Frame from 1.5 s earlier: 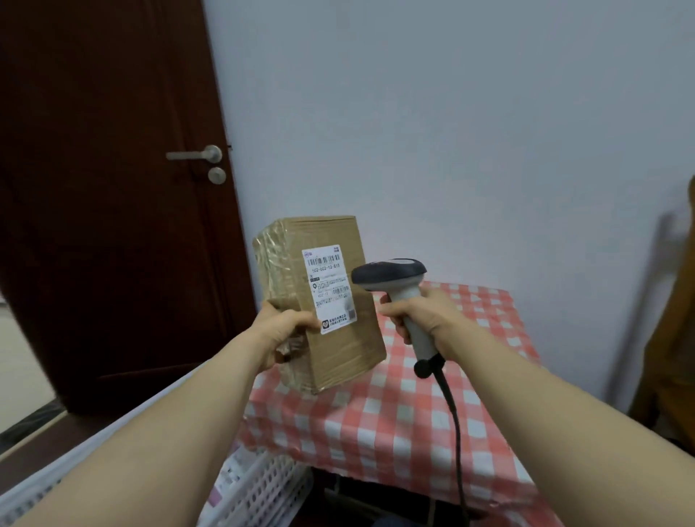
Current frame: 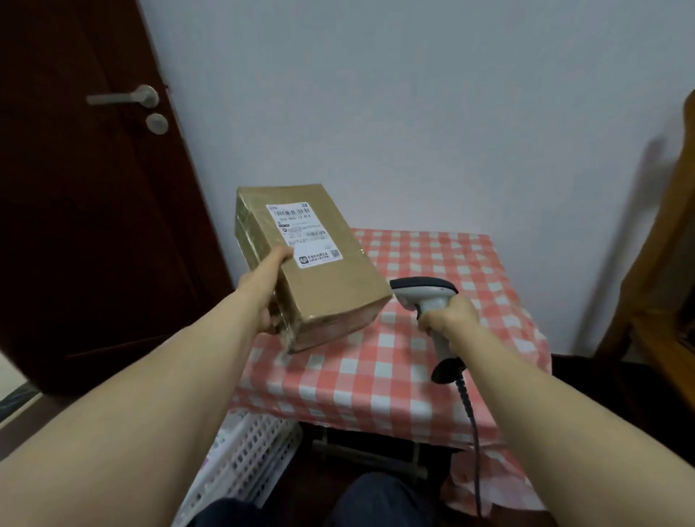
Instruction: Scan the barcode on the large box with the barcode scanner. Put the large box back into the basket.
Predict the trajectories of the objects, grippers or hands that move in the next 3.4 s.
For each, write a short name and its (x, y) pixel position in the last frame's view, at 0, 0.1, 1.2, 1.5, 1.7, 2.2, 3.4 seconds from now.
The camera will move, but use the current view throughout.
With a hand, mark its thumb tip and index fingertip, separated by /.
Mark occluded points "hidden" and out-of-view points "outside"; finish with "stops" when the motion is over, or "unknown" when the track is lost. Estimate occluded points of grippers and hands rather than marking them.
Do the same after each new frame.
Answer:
large brown cardboard box: (311, 264) (322, 268) (120, 320) (44, 412) (44, 454) outside outside
gray and black barcode scanner: (432, 308) (434, 318) (394, 332) hidden hidden hidden hidden
left hand: (296, 252)/(292, 269) (306, 255)/(304, 272) (63, 304)/(104, 319) outside/(3, 420) outside outside outside
right hand: (423, 322)/(433, 320) (424, 332)/(436, 326) (167, 299)/(169, 312) (90, 383)/(101, 390) (89, 428)/(98, 433) (100, 523)/(104, 524) outside

